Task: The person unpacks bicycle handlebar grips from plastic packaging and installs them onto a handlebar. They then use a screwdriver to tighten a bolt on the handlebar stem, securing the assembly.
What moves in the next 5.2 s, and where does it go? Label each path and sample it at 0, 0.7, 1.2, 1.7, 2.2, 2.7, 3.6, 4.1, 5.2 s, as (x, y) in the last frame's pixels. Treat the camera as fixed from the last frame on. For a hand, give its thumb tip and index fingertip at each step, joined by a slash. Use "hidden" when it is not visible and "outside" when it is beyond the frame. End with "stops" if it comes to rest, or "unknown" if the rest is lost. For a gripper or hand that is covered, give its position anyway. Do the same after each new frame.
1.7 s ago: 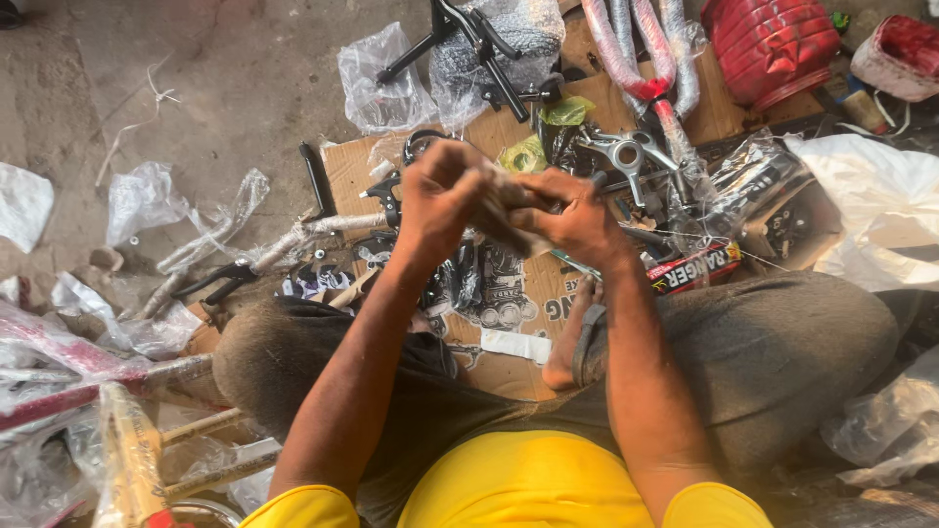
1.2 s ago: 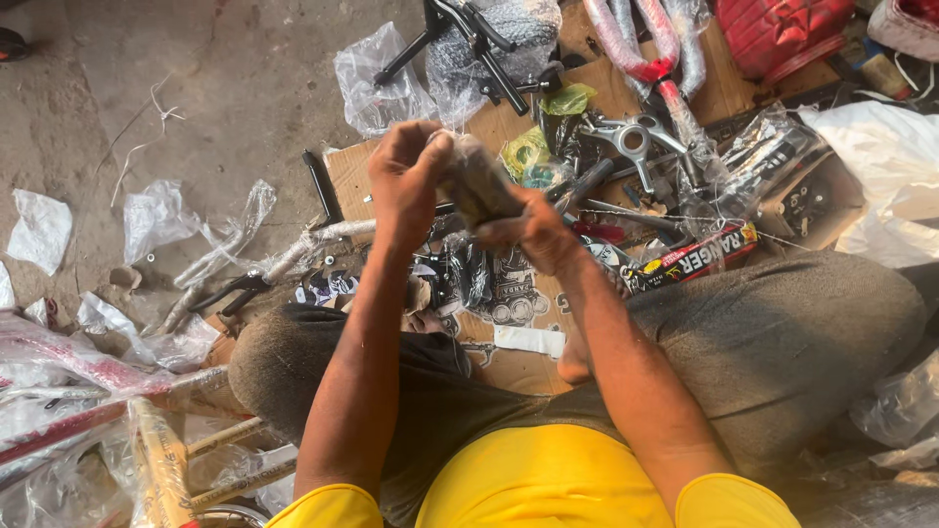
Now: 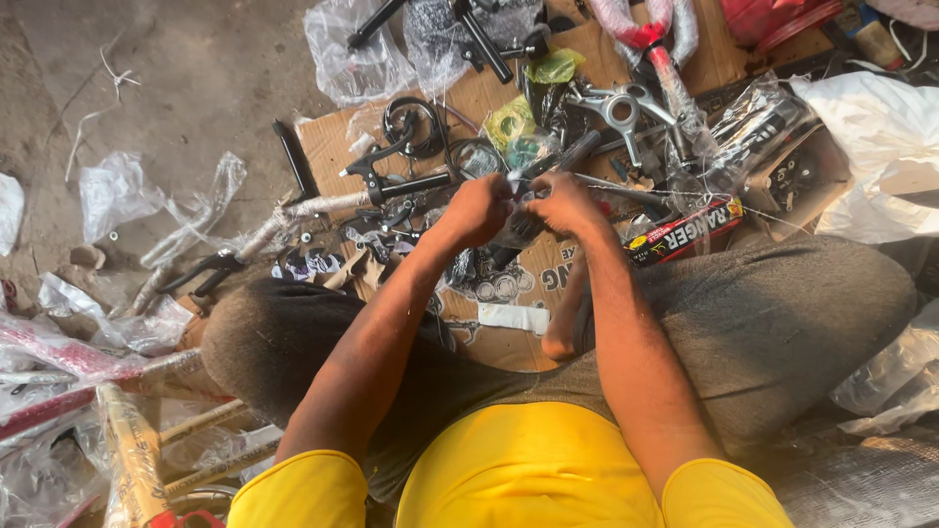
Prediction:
black rubber handlebar grip: (462, 267) (462, 267) (462, 267) (438, 268) (506, 127) (494, 165) (501, 174) (486, 170) (506, 217)
clear plastic wrapper: (518, 198) (519, 182) (522, 160) (455, 207) (490, 218) (511, 239) (498, 224) (486, 230) (494, 279)
clear plastic wrapper: (461, 270) (461, 270) (461, 270) (433, 273) (479, 111) (474, 163) (487, 162) (480, 153) (505, 203)
left hand: (514, 203)/(508, 193) (492, 178)/(497, 165) (485, 150)/(485, 146) (435, 141)/(433, 135) (490, 147)/(494, 149) (503, 203)/(517, 173) (482, 175)/(472, 168) (465, 170)/(457, 161) (511, 203)/(507, 208)
right hand: (523, 205)/(531, 183) (539, 179)/(532, 169) (569, 131)/(565, 127) (431, 257)/(455, 245) (501, 153)/(502, 129) (515, 158)/(491, 137) (523, 191)/(504, 146) (499, 158)/(503, 125) (504, 176)/(512, 176)

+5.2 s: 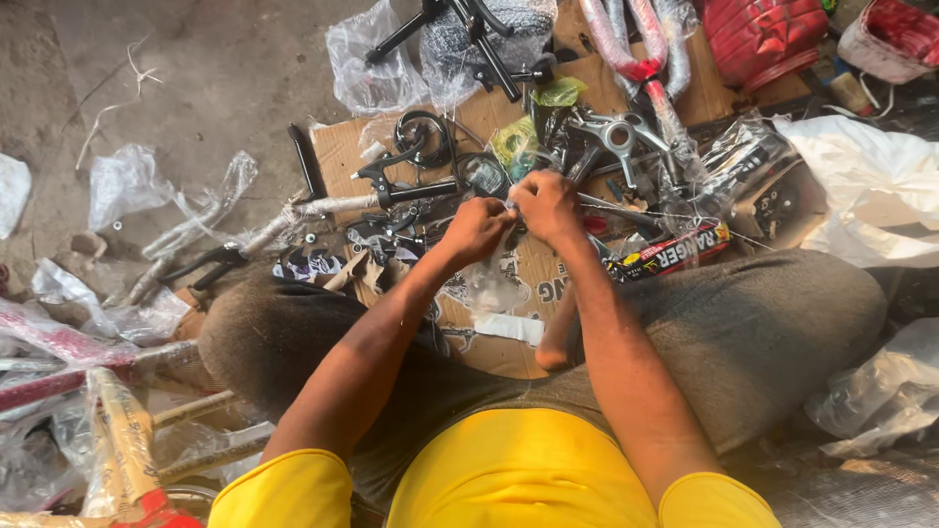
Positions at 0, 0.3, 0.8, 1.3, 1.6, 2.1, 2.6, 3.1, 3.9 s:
black rubber handlebar grip: hidden hidden hidden hidden hidden (474, 242) (474, 242) (474, 242) (491, 215)
black rubber handlebar grip: (508, 227) (531, 210) (531, 211) hidden hidden hidden (467, 265) stops
handlebar with brake levers: (326, 207) (326, 207) (326, 207) (326, 207) (326, 207) (326, 207) (306, 201) (358, 220) (369, 193)
clear plastic wrapper: (493, 286) (500, 277) (499, 280) (503, 287) (501, 239) hidden hidden hidden hidden
clear plastic wrapper: (511, 208) (522, 203) (528, 207) (537, 203) (481, 162) hidden hidden hidden hidden
left hand: (513, 213)/(508, 219) (499, 197)/(503, 201) (509, 191)/(506, 208) (524, 177)/(527, 200) (469, 134)/(476, 139) (319, 363)/(309, 383) (248, 365)/(231, 347) (406, 200)/(395, 172) (447, 163)/(436, 128)
right hand: (508, 188)/(515, 189) (538, 190)/(531, 195) (540, 204)/(526, 173) (556, 188)/(534, 165) (508, 171)/(502, 111) (504, 124)/(504, 113) (400, 198)/(411, 195) (412, 150)/(422, 169) (487, 227)/(485, 205)

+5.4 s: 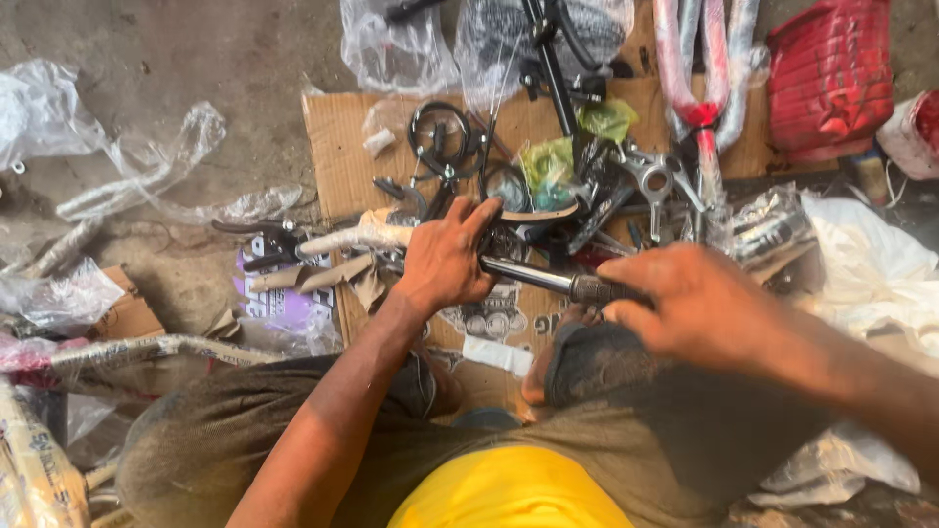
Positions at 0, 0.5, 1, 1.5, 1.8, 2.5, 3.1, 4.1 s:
black rubber handlebar grip: (616, 292) (606, 285) (575, 246) (585, 197) (589, 218) (561, 160) (558, 159) (565, 200)
handlebar with brake levers: (403, 238) (396, 235) (396, 235) (438, 249) (457, 245) (411, 233) (403, 217) (402, 214)
left hand: (487, 263)/(497, 198) (490, 253)/(497, 191) (486, 232)/(489, 172) (555, 199)/(569, 161) (572, 223)/(557, 210) (481, 174)/(466, 157) (474, 180)/(457, 152) (479, 192)/(458, 165)
right hand: (615, 314)/(605, 266) (599, 303)/(595, 262) (564, 271)/(562, 228) (619, 139)/(574, 135) (794, 87)/(750, 98) (656, 168)/(657, 155) (660, 162)/(672, 133) (640, 179)/(671, 156)

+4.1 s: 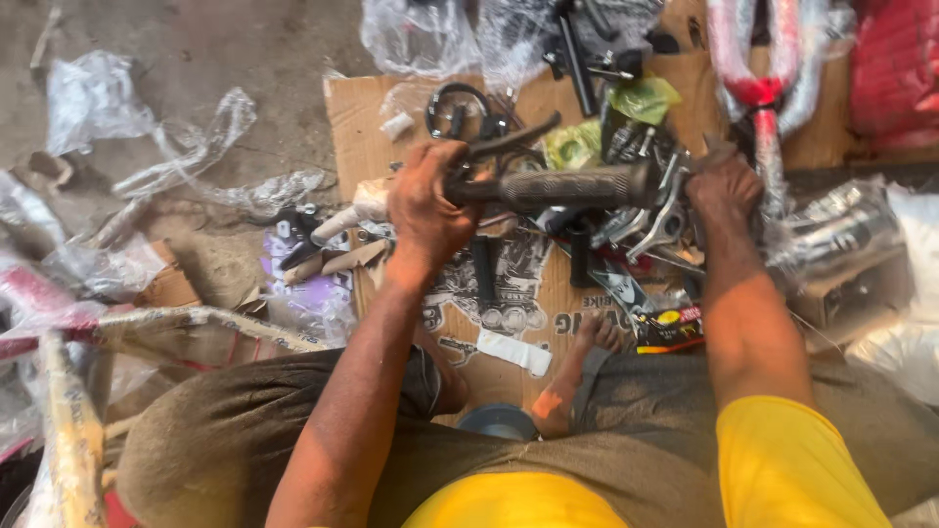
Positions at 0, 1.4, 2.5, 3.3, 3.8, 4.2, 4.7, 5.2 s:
black rubber handlebar grip: (578, 188) (557, 140) (514, 144) (519, 136) (543, 165) (544, 147) (502, 136) (530, 179)
handlebar with brake levers: (396, 198) (395, 194) (388, 192) (380, 196) (410, 200) (416, 191) (390, 197) (392, 205)
large steel wrench: (719, 154) (657, 146) (583, 156) (811, 162) (622, 129) (714, 87) (575, 165) (626, 156)
left hand: (485, 178)/(462, 148) (471, 158)/(466, 129) (466, 160)/(458, 130) (451, 147)/(451, 121) (532, 167)/(531, 125) (552, 129)/(548, 131) (470, 151)/(445, 114) (477, 182)/(468, 128)
right hand: (687, 169)/(726, 143) (664, 199)/(667, 190) (619, 203)/(630, 175) (600, 199)/(606, 188) (585, 151)/(583, 128) (635, 117)/(625, 119) (604, 173)/(603, 176) (572, 185)/(560, 160)

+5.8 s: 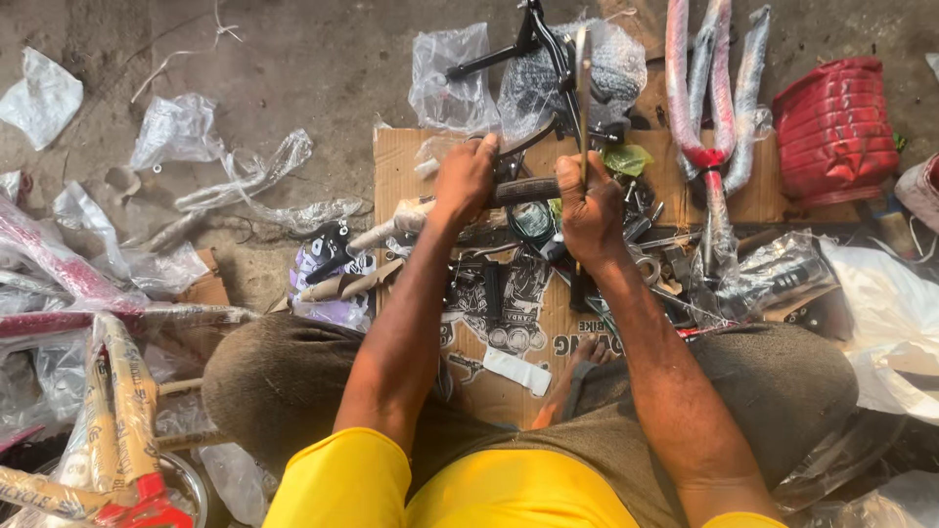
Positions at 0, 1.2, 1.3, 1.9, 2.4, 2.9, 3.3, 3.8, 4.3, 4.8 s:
black rubber handlebar grip: (528, 191) (404, 69) (392, 121) (394, 125) (377, 152) (364, 150) (364, 151) (368, 149) (372, 145) (375, 135)
black rubber handlebar grip: (494, 295) (494, 295) (494, 295) (494, 283) (504, 280) (558, 269) (694, 190) (699, 182) (686, 221) (650, 258)
handlebar with brake levers: (425, 214) (455, 197) (452, 208) (483, 195) (480, 203) (497, 202) (502, 194) (507, 192) (481, 200) (478, 206)
large steel wrench: (582, 132) (561, 287) (559, 302) (566, 321) stops
left hand: (490, 127)/(491, 142) (481, 196)/(480, 193) (480, 196)/(476, 192) (546, 176)/(517, 216) (576, 169)/(540, 211) (570, 194)/(573, 181) (582, 159)/(569, 182) (586, 159)/(565, 200) (565, 177)/(544, 205) (555, 198)/(539, 221)
right hand: (565, 161)/(563, 174) (553, 296)/(562, 287) (538, 307)/(557, 295) (475, 311)/(473, 270) (476, 298)/(489, 259) (557, 273)/(552, 267) (658, 186)/(664, 158) (676, 206)/(674, 163) (681, 244)/(679, 200) (655, 277)/(653, 240)

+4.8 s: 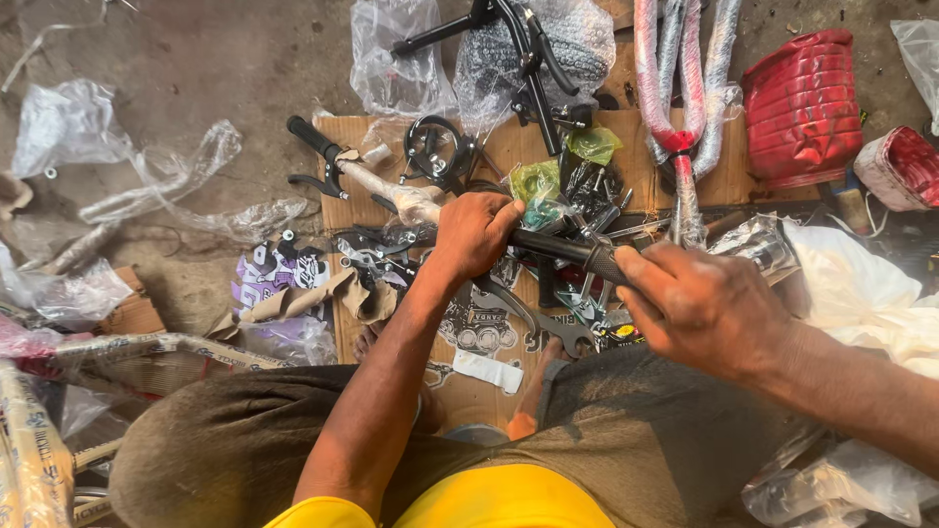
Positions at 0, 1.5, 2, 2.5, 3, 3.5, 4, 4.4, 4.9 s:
black rubber handlebar grip: (624, 273) (630, 273) (647, 189) (629, 184) (629, 185) (634, 166) (604, 169) (596, 165) (581, 175)
handlebar with brake levers: (437, 211) (439, 213) (450, 187) (439, 191) (431, 191) (439, 181) (435, 178) stops
large steel wrench: (537, 320) (537, 320) (537, 320) (528, 314) (532, 305) (745, 291) (798, 136) (842, 255) (757, 146)
left hand: (520, 201)/(504, 224) (521, 211)/(507, 231) (534, 156)/(517, 184) (507, 143)/(500, 165) (495, 134)/(496, 162) (498, 126)/(490, 157) (492, 125)/(483, 148) stops
right hand: (629, 295)/(627, 254) (618, 294)/(620, 255) (645, 183)/(650, 154) (530, 309)/(530, 287) (541, 310)/(537, 286) (694, 260)/(711, 243) (696, 230)/(692, 218) (688, 229)/(686, 219) (677, 227)/(674, 222)

